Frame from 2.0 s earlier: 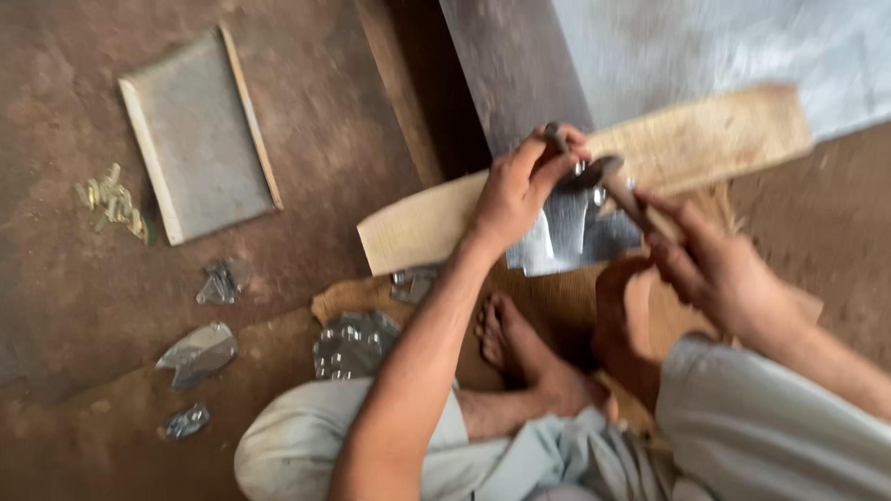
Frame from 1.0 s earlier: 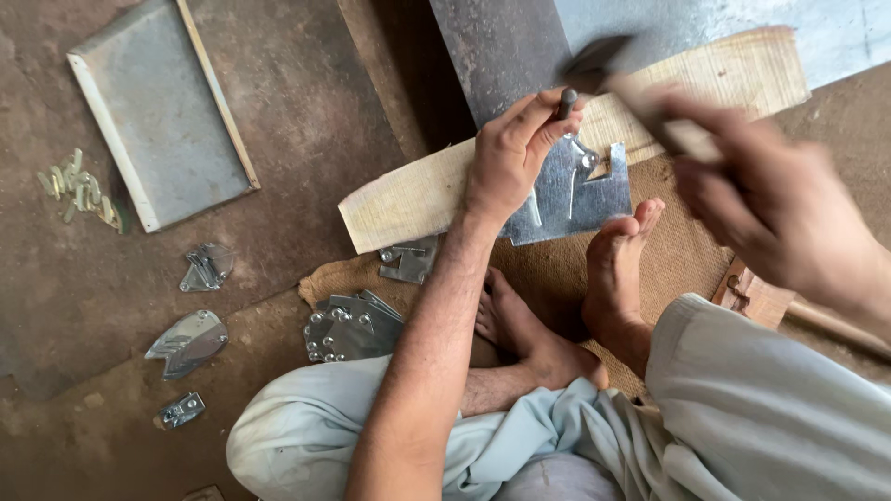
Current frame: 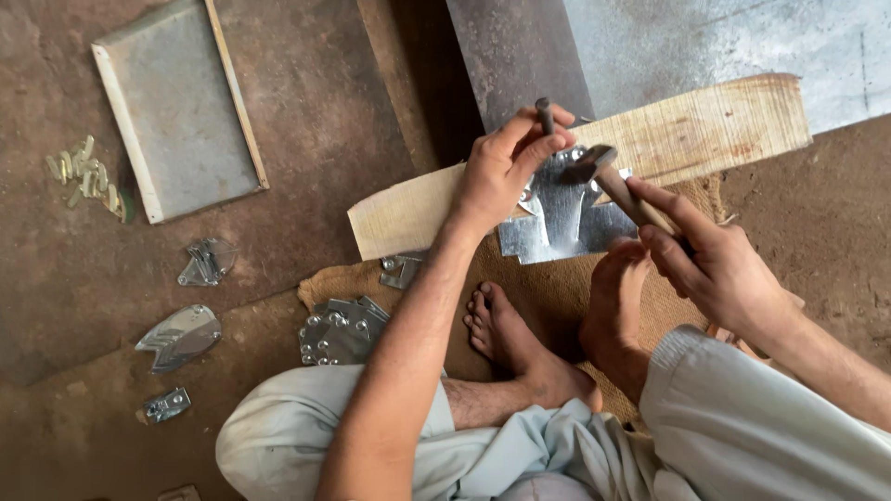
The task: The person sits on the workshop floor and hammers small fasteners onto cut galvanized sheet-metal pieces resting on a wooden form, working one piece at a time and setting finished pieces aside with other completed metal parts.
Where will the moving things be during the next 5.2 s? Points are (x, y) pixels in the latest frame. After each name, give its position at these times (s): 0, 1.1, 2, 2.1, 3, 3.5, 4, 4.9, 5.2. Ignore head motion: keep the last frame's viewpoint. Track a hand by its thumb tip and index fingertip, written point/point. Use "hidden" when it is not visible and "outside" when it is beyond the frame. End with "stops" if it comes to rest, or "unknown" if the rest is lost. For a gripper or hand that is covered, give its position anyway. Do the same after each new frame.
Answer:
wooden-handled steel hammer: (626, 199) (647, 143) (876, 175) outside (725, 159) (692, 179) (827, 169) (688, 207) (641, 164)
steel punch: (546, 118) (562, 133) (589, 152) (590, 152) (585, 148) (578, 136) (555, 153) stops
left hand: (557, 142)/(570, 125) (566, 150)/(579, 133) (591, 176)/(601, 155) (589, 176)/(599, 156) (586, 170)/(597, 151) (587, 162)/(595, 150) (558, 176)/(568, 158) (565, 170)/(573, 148) (561, 174)/(569, 157)
right hand: (647, 238)/(644, 184) (684, 198)/(675, 139) (796, 262)/(801, 167) (799, 258)/(809, 161) (787, 222)/(775, 145) (723, 241)/(714, 167) (811, 252)/(785, 175) (729, 261)/(696, 179) (695, 228)/(670, 168)

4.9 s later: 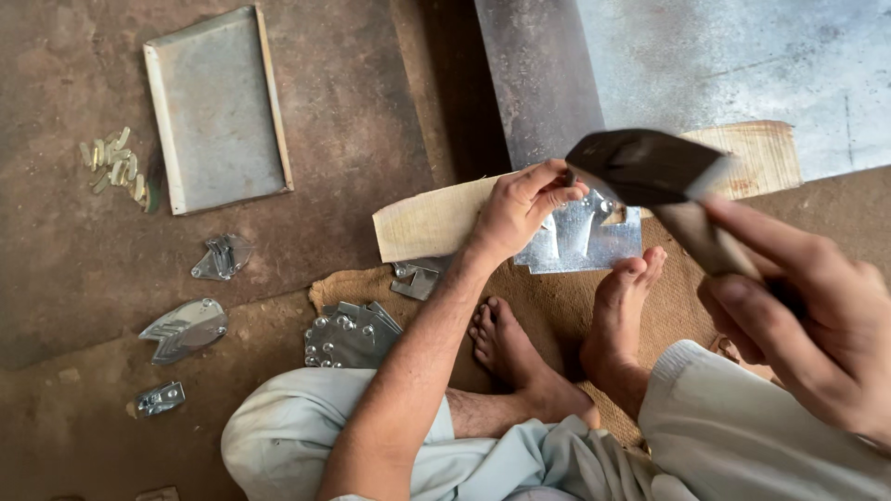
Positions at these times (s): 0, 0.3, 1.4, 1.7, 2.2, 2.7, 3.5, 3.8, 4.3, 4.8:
wooden-handled steel hammer: (693, 230) (648, 194) hidden hidden hidden hidden hidden hidden (685, 324) (726, 199)
steel punch: (568, 177) (571, 180) (320, 261) (336, 235) hidden hidden (455, 164) (516, 150) (597, 133) (604, 148)
cut galvanized sheet-metal piece: (578, 231) (578, 231) (394, 260) (406, 259) stops
cut galvanized sheet-metal piece: (349, 338) (349, 338) (349, 338) (349, 338) (375, 326) (362, 332) (510, 216) (567, 196) (576, 196) (576, 196)
pale wooden plank: (588, 192) (588, 192) (588, 192) (588, 192) (588, 192) (584, 185) (581, 170) stops
left hand: (575, 196)/(584, 176) (572, 200)/(580, 185) (348, 236)/(332, 246) (369, 207)/(354, 230) (371, 323)/(356, 304) (354, 316)/(338, 297) (478, 165)/(471, 160) (557, 145)/(543, 125) (604, 158)/(611, 145) (607, 167)/(619, 147)
right hand: (730, 280)/(702, 204) (696, 255)/(674, 199) (692, 263)/(700, 247) (680, 249)/(686, 238) (684, 214)/(680, 214) (698, 132)/(673, 144) (589, 216)/(596, 211) (585, 232)/(602, 224) (664, 306)/(678, 291) (759, 266)/(762, 202)

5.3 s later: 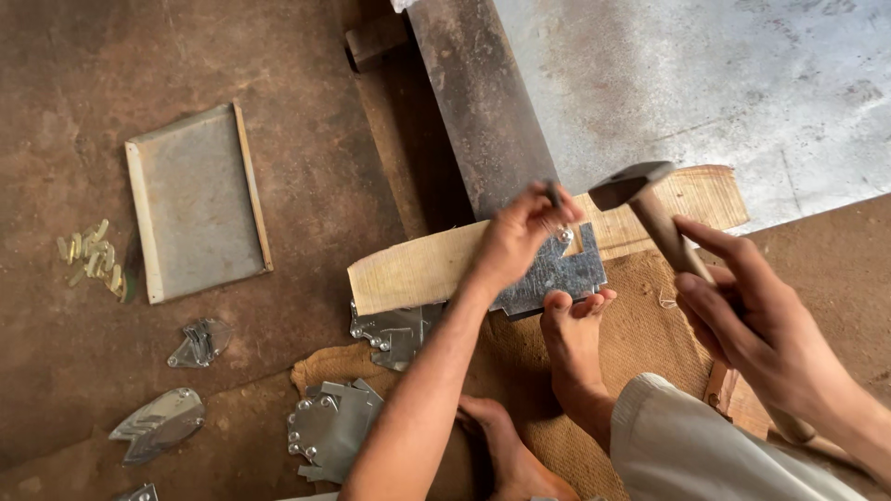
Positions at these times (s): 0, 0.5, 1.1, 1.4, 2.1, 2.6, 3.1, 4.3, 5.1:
wooden-handled steel hammer: (665, 234) (799, 364) (656, 226) (761, 161) (759, 223) (573, 283) (614, 278) (667, 358) hidden
steel punch: (555, 199) (549, 193) (497, 198) (508, 201) (504, 228) (476, 217) (529, 198) (445, 186) (467, 211)
cut galvanized sheet-metal piece: (551, 273) (551, 273) (551, 273) (551, 273) (551, 273) (551, 273) (540, 264) (511, 206) (537, 223)
left hand: (567, 217)/(576, 206) (557, 208)/(559, 195) (510, 209)/(514, 197) (519, 215)/(520, 201) (512, 241)/(515, 222) (488, 221)/(482, 221) (552, 226)/(531, 199) (481, 186)/(463, 200) (502, 204)/(491, 202)
right hand: (696, 294)/(684, 238) (785, 271)/(799, 187) (714, 285)/(697, 219) (706, 253)/(694, 196) (710, 281)/(690, 204) (618, 332)/(602, 286) (655, 343)/(648, 291) (690, 381)/(698, 358) (585, 205)/(588, 191)

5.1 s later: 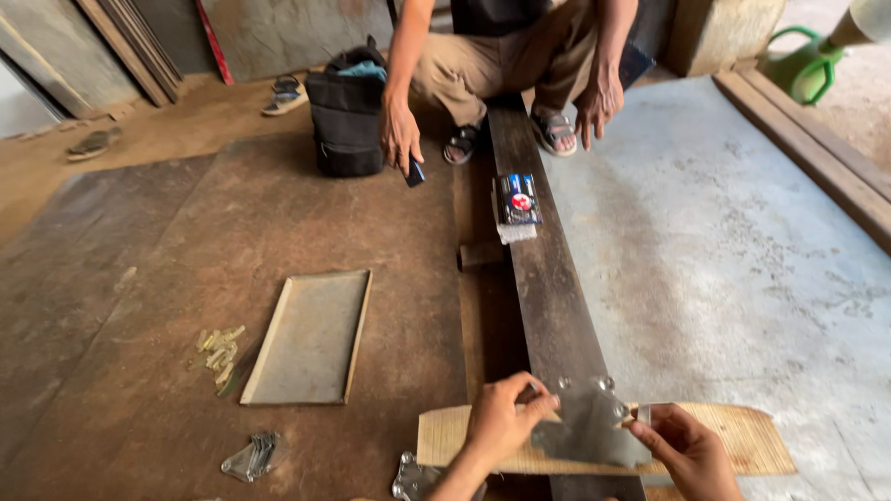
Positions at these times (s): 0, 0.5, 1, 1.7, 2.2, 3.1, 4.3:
left hand: (559, 398)/(548, 395) (552, 387)/(546, 382) (552, 408)/(541, 399) (554, 400)/(546, 395) (551, 407)/(539, 399) (550, 409)/(538, 403) (547, 415)/(535, 411)
right hand: (637, 426)/(640, 413) (615, 408)/(625, 390) (615, 423)/(626, 406) (618, 424)/(620, 402) (620, 432)/(620, 406) (616, 433)/(622, 410) (626, 450)/(631, 415)

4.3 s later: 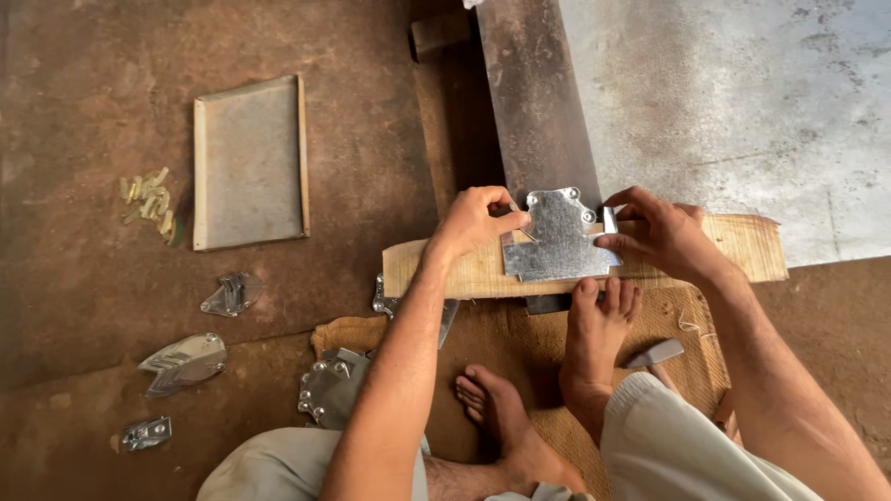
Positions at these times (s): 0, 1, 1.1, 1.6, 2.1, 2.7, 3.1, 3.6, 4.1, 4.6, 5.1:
wooden-handled steel hammer: (660, 366) (660, 366) (661, 372) (765, 320) (659, 274) (642, 275) (647, 269) (642, 281) (659, 273) (688, 250) (675, 215)
steel punch: (500, 209) (466, 167) (523, 177) (566, 179) (561, 173) (559, 177) (556, 175) (573, 197) (589, 211) stops
left hand: (524, 221)/(512, 219) (492, 162)/(472, 149) (538, 185)/(532, 161) (576, 193)/(583, 177) (574, 187)/(574, 166) (570, 189)/(572, 168) (569, 189)/(570, 174) (581, 216)/(587, 200) (595, 229)/(600, 206) stops
right hand: (603, 244)/(612, 210) (636, 315)/(646, 312) (591, 293)/(584, 299) (744, 357)/(738, 330) (670, 323)/(677, 278) (656, 314)/(657, 263) (663, 324)/(665, 276) (652, 317)/(662, 272) (676, 321)/(674, 271) (721, 313)/(709, 244) (711, 284)/(697, 217)

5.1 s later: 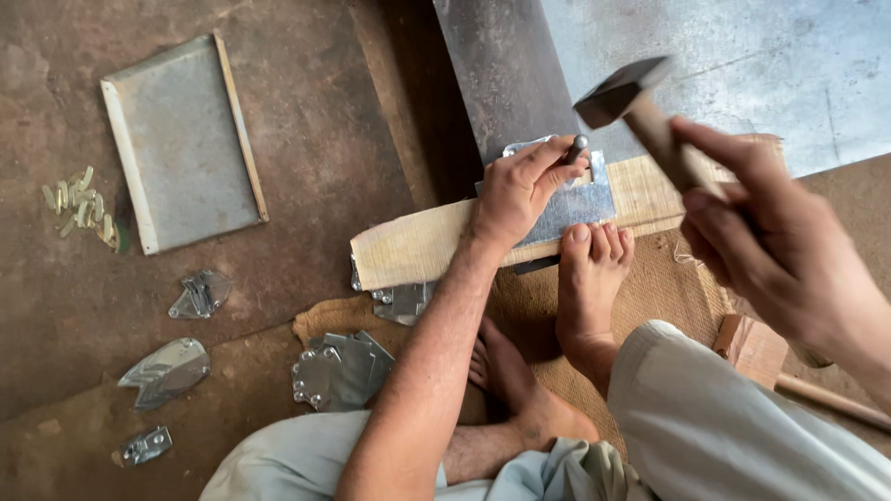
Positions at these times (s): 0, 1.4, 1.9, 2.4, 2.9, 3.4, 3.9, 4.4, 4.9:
wooden-handled steel hammer: (665, 145) (729, 147) (669, 162) (669, 165) (770, 189) (730, 155) (676, 179) (691, 181) (777, 186)
steel punch: (574, 152) (588, 151) (581, 158) (583, 159) (589, 162) (588, 169) (584, 175) (590, 179) (596, 184)
left hand: (577, 168)/(581, 141) (584, 174)/(589, 143) (586, 182)/(591, 148) (587, 184)/(593, 153) (587, 186)/(590, 157) (590, 196)/(590, 165) (590, 203)/(594, 166) (594, 205)/(594, 178) (594, 214)/(595, 179)
right hand: (709, 217)/(690, 143) (763, 207)/(736, 150) (716, 230)/(693, 163) (712, 220)/(691, 159) (729, 221)/(712, 165) (763, 213)/(755, 153) (735, 241)/(708, 186) (734, 240)/(707, 182) (730, 255)/(715, 195)

